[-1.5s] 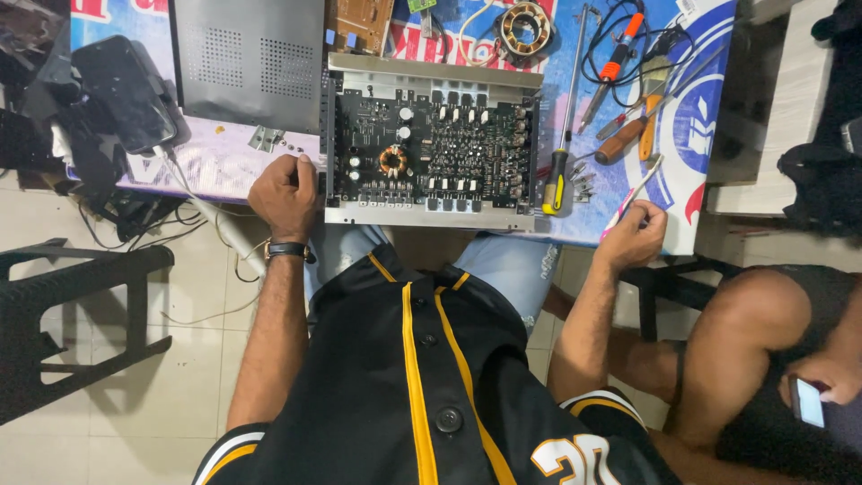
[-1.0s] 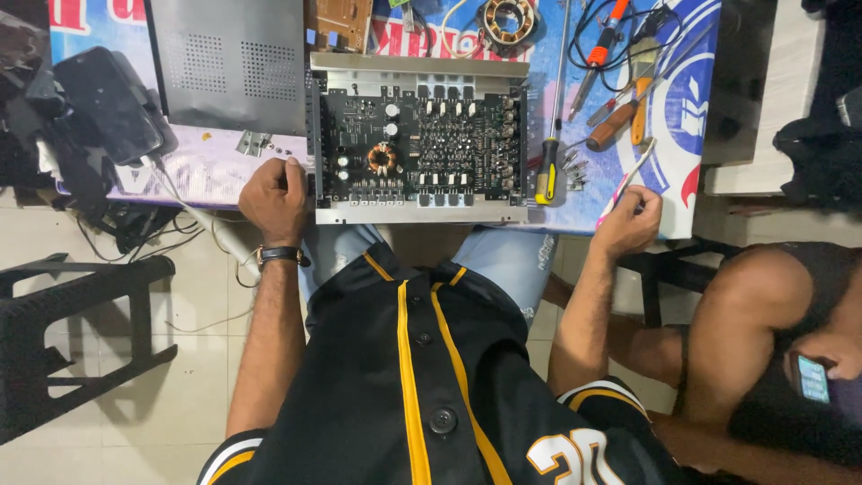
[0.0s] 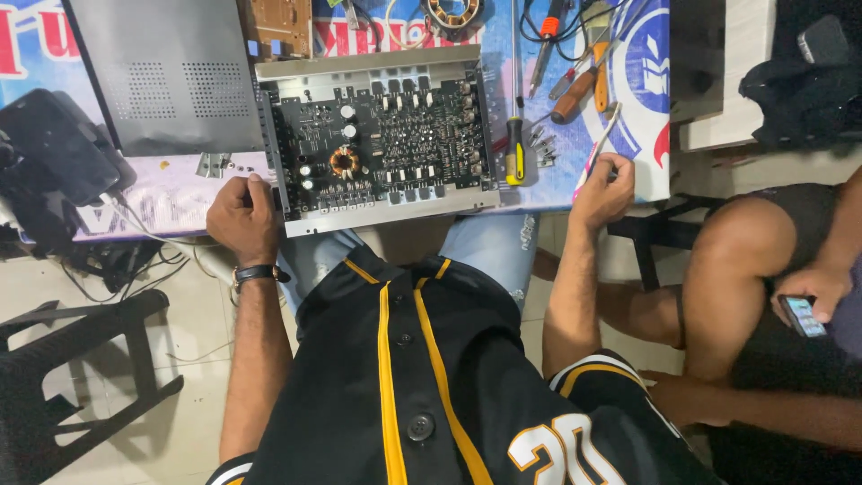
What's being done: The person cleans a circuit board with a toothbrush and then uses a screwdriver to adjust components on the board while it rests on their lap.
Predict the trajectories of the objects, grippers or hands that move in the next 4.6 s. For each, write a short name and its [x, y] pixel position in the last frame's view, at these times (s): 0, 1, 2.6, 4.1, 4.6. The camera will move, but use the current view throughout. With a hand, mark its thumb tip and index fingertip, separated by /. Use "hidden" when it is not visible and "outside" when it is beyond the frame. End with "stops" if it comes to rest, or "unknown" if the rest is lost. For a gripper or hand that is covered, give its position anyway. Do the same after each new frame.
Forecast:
yellow and black screwdriver: [515, 125] [515, 125] [707, 238] [648, 171] [640, 161]
left hand: [248, 175]/[260, 196] [255, 187]/[261, 201] [258, 196]/[262, 208] [258, 193]/[264, 204] [341, 171]/[325, 152]
right hand: [604, 159]/[601, 158] [543, 178]/[547, 167] [825, 242]/[807, 222] [738, 169]/[675, 146] [739, 161]/[698, 102]

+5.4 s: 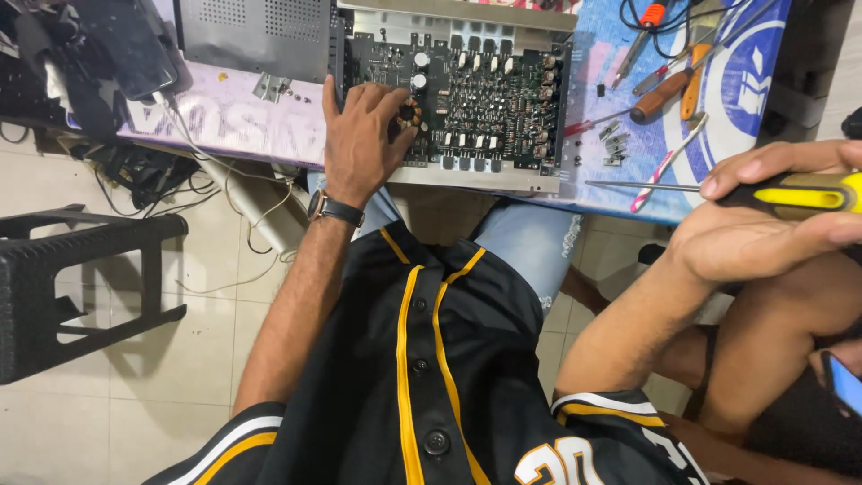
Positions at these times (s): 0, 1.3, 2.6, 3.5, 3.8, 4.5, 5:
yellow and black screwdriver: [734, 193] [736, 194] [684, 82] [595, 44] [589, 45] stops
right hand: [859, 237]/[835, 146] [859, 235]/[827, 146] [677, 92]/[695, 73] [574, 77]/[576, 55] [574, 74]/[579, 52] [700, 73]/[703, 64] [656, 67]/[668, 70]

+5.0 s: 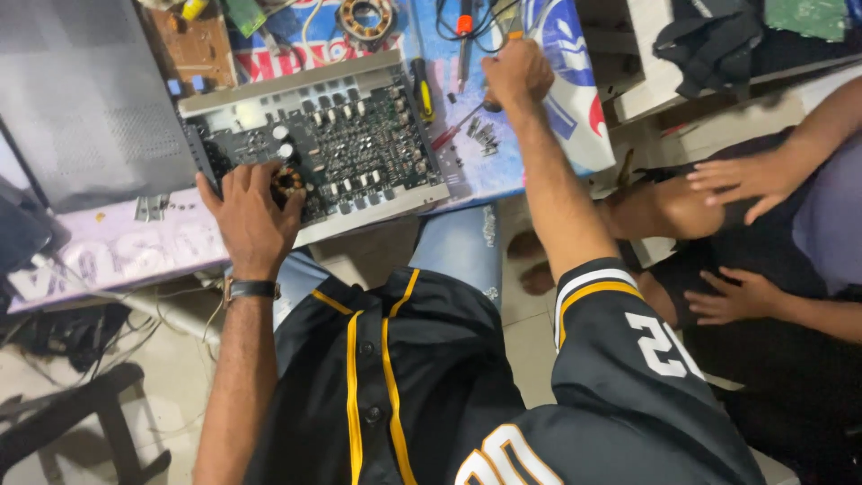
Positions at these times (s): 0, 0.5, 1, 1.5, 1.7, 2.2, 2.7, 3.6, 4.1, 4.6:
thin clear-handled screwdriver: [496, 58] [533, 90] [401, 135] [347, 136] [347, 149] [348, 151] [345, 154] [346, 154] [350, 156] [353, 154]
left hand: [302, 193]/[279, 168] [302, 189]/[274, 165] [303, 187]/[264, 146] [301, 188]/[274, 150] stops
right hand: [486, 60]/[498, 59] [532, 93]/[544, 75] [387, 144]/[384, 133] [370, 129]/[359, 142] [372, 138]/[363, 155] [367, 141]/[358, 160] [366, 144]/[358, 163] [363, 143]/[358, 163] [362, 137]/[364, 165] [365, 136]/[364, 165]

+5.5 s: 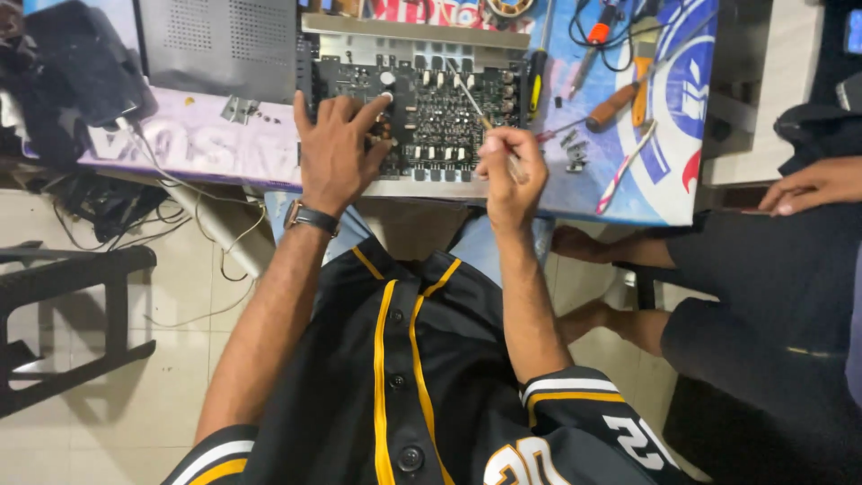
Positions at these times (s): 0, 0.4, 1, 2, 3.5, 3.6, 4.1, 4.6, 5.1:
thin clear-handled screwdriver: [486, 123] [459, 132] [445, 136] stops
right hand: [490, 139]/[488, 132] [470, 145]/[460, 145] [460, 145]/[446, 151] [462, 141]/[447, 149] stops

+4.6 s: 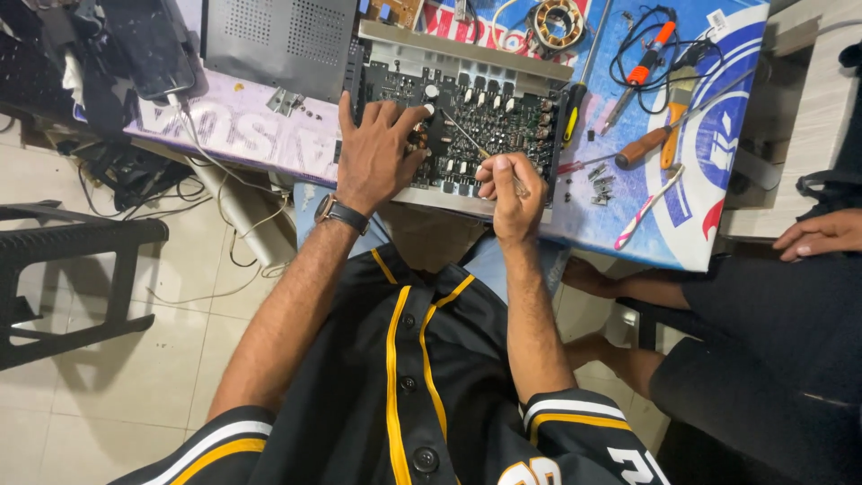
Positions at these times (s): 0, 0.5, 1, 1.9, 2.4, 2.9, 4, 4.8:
left hand: [419, 153]/[425, 112] [421, 153]/[428, 111] [419, 154]/[425, 114] [420, 154]/[426, 111] [421, 154]/[427, 111] [419, 153]/[425, 108] [426, 153]/[425, 97] [432, 145]/[431, 95]

